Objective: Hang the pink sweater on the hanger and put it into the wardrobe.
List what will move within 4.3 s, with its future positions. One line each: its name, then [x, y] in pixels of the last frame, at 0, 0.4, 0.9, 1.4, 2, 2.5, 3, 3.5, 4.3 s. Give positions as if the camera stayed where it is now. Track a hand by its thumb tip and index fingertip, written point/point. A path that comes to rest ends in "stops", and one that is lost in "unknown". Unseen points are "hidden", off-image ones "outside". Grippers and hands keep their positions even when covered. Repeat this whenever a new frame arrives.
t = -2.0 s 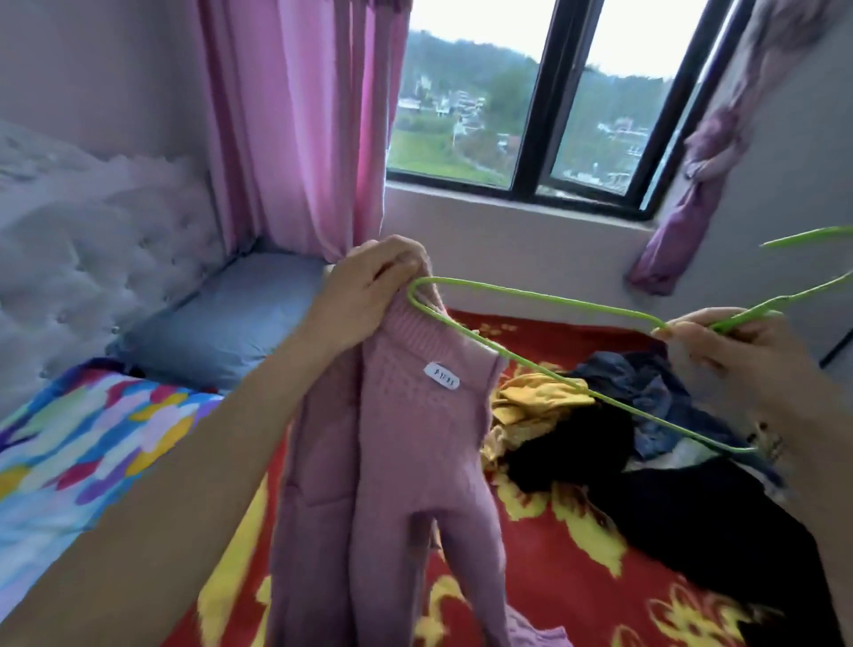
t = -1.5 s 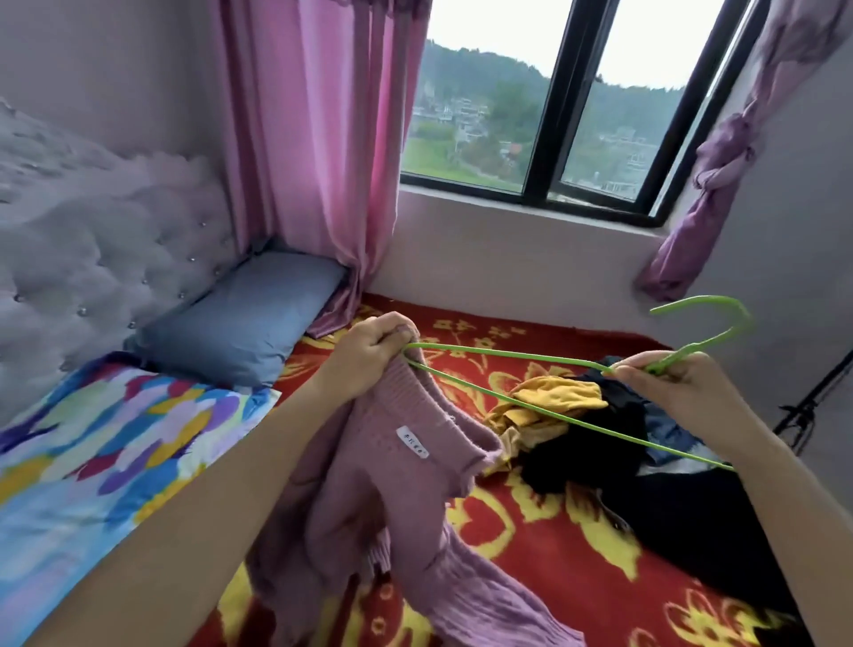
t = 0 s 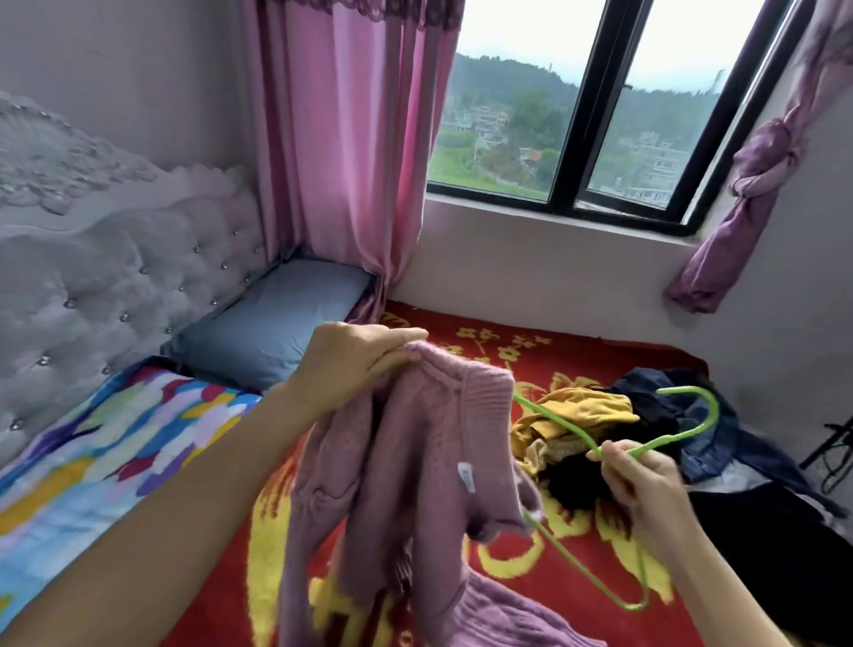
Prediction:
pink knit sweater: [407, 494] [404, 502] [380, 528] [379, 494] [371, 464] [387, 478] [396, 499] [368, 468] [394, 465]
lime green hanger: [596, 451] [584, 427] [512, 444] [583, 421] [620, 416] [535, 366] [557, 369] [453, 340] [375, 313]
left hand: [422, 342]/[425, 327] [439, 360]/[430, 352] [460, 402]/[450, 401] [313, 404]/[325, 378] [388, 313]/[372, 298] [430, 362]/[417, 322] [482, 387]/[448, 385] [394, 317]/[372, 321] [320, 317]/[303, 313]
right hand: [596, 444]/[587, 464] [584, 419]/[586, 445] [473, 440]/[483, 468] [566, 410]/[567, 428] [582, 409]/[586, 433] [500, 356]/[510, 399] [543, 352]/[487, 370] [594, 448]/[586, 449] [562, 479]/[576, 463]

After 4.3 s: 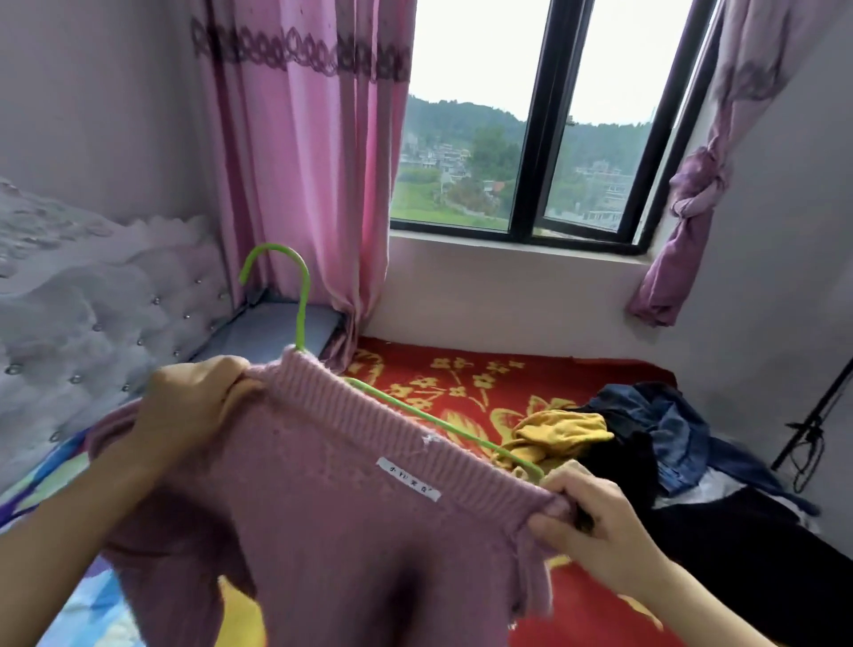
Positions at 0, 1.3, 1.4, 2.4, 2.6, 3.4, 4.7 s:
pink knit sweater: [346, 520] [380, 490] [378, 487] [452, 542] [457, 547] hidden hidden
lime green hanger: [320, 363] [411, 317] [408, 311] [401, 310] [395, 304] hidden hidden
left hand: [262, 371]/[248, 367] [223, 356]/[248, 372] [215, 350]/[241, 359] [228, 361]/[158, 384] [130, 317]/[101, 369] unknown
right hand: [521, 516]/[533, 498] [493, 346]/[515, 361] [489, 344]/[505, 362] [634, 352]/[596, 374] [572, 337]/[564, 373] unknown

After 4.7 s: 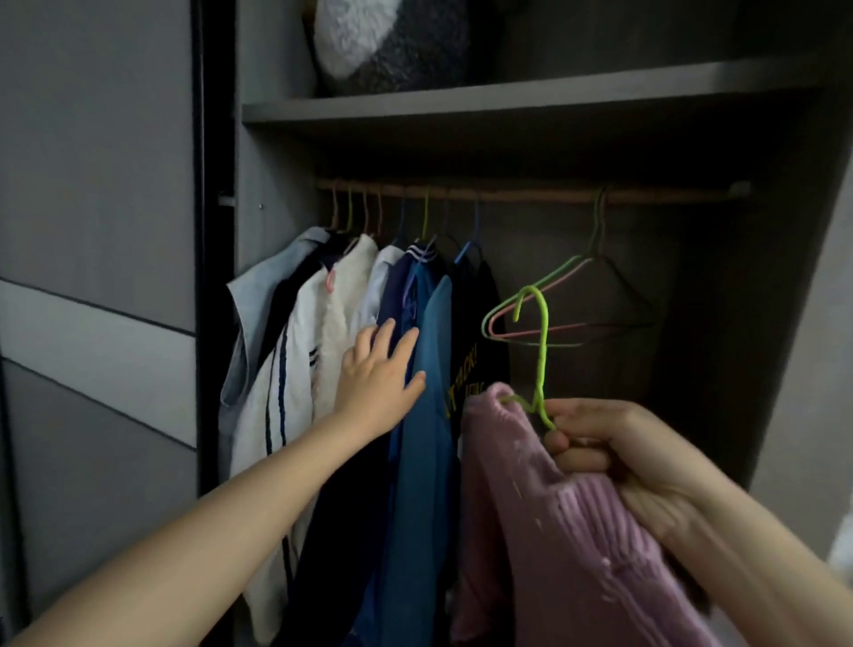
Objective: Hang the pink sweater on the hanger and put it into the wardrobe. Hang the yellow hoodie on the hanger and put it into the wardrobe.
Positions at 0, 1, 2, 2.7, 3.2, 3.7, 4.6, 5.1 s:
pink knit sweater: [560, 547] [350, 354] [432, 362] [408, 381] [408, 381] [408, 381] hidden hidden
lime green hanger: [538, 400] [424, 257] [501, 233] [498, 241] [498, 241] [498, 241] hidden hidden
green wire hanger: [580, 267] [580, 267] [580, 267] [615, 280] [625, 265] [677, 276] hidden hidden
left hand: [420, 366]/[409, 319] [372, 319]/[392, 308] [382, 329]/[392, 299] [394, 341]/[401, 308] [391, 336]/[395, 304] [443, 361]/[442, 317] unknown
right hand: [547, 428]/[541, 420] [436, 281]/[427, 277] [504, 251]/[516, 262] [588, 303]/[591, 309] [579, 276]/[576, 282] [628, 314]/[655, 315] unknown

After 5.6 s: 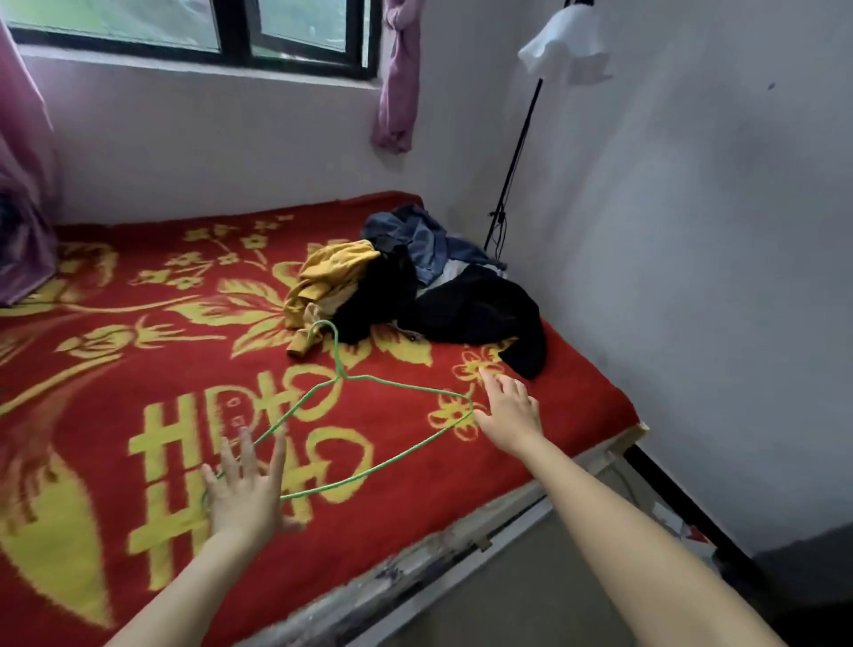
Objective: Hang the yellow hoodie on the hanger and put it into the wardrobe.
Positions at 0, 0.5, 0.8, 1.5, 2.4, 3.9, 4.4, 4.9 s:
green wire hanger: [344, 407] [307, 438] stops
yellow hoodie: [327, 283] [327, 283] [327, 283] [327, 283] [352, 295] [452, 379] [441, 391] [441, 391]
left hand: [316, 514]/[261, 422] [362, 426]/[333, 388] [394, 375]/[363, 351] [316, 381]/[281, 372] [304, 417]/[265, 399] [461, 426]/[446, 370] [455, 464]/[428, 427] [460, 439]/[435, 415]
right hand: [475, 405]/[482, 363] [494, 393]/[493, 380] [494, 354]/[488, 343] [369, 292]/[368, 282] [368, 330]/[351, 320] [584, 466]/[561, 445] [486, 422]/[478, 412] [493, 399]/[492, 375]

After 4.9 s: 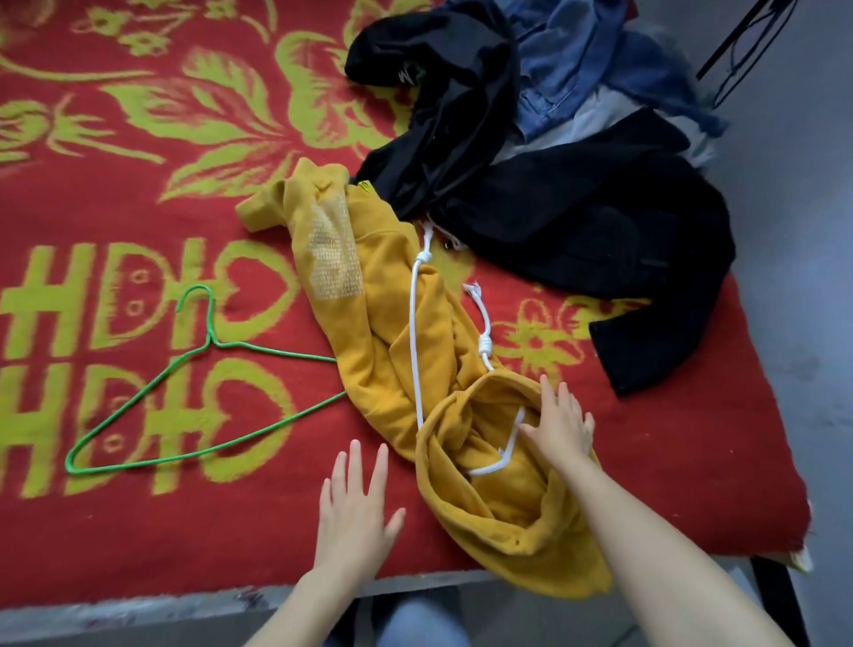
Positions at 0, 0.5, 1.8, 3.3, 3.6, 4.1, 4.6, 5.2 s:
green wire hanger: [211, 374] [211, 374] [211, 374] [211, 374] [211, 374] [211, 374] [222, 366] [240, 388]
yellow hoodie: [426, 380] [457, 387] outside outside outside outside outside outside
left hand: [403, 498]/[380, 437] [482, 449]/[463, 335] unknown
right hand: [524, 419]/[549, 373] [624, 446]/[584, 406] unknown

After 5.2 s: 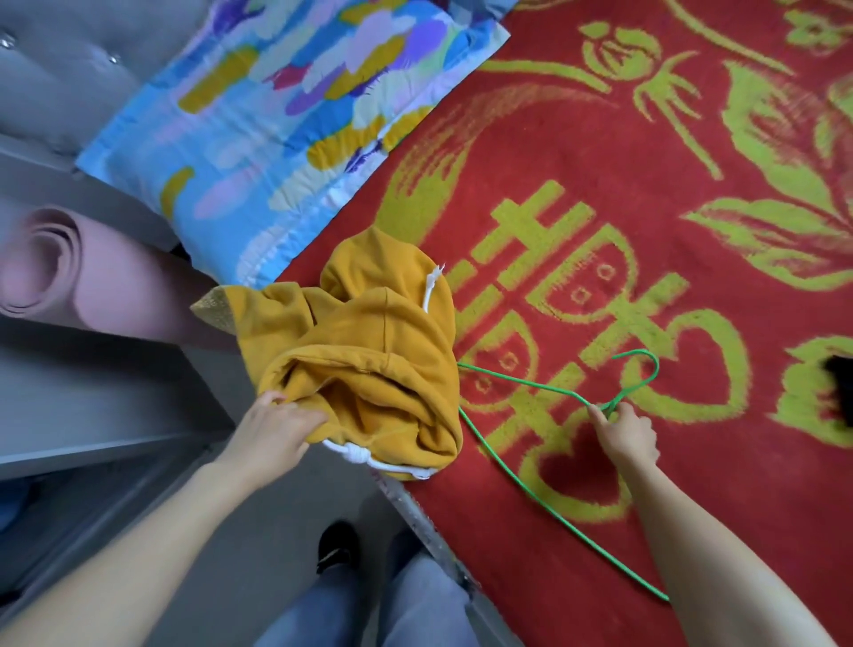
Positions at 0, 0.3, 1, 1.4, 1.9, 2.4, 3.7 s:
green wire hanger: [580, 420] [564, 444] [526, 510] [412, 514] hidden hidden hidden
yellow hoodie: [353, 360] [352, 362] [248, 459] [63, 614] [220, 160] outside hidden
left hand: [292, 453]/[314, 438] [300, 442]/[321, 436] [154, 391]/[155, 426] [31, 221]/[93, 218] [218, 222]/[90, 83] unknown
right hand: [590, 407]/[613, 419] [587, 422]/[579, 440] [531, 386]/[579, 434] [506, 309]/[510, 462] unknown

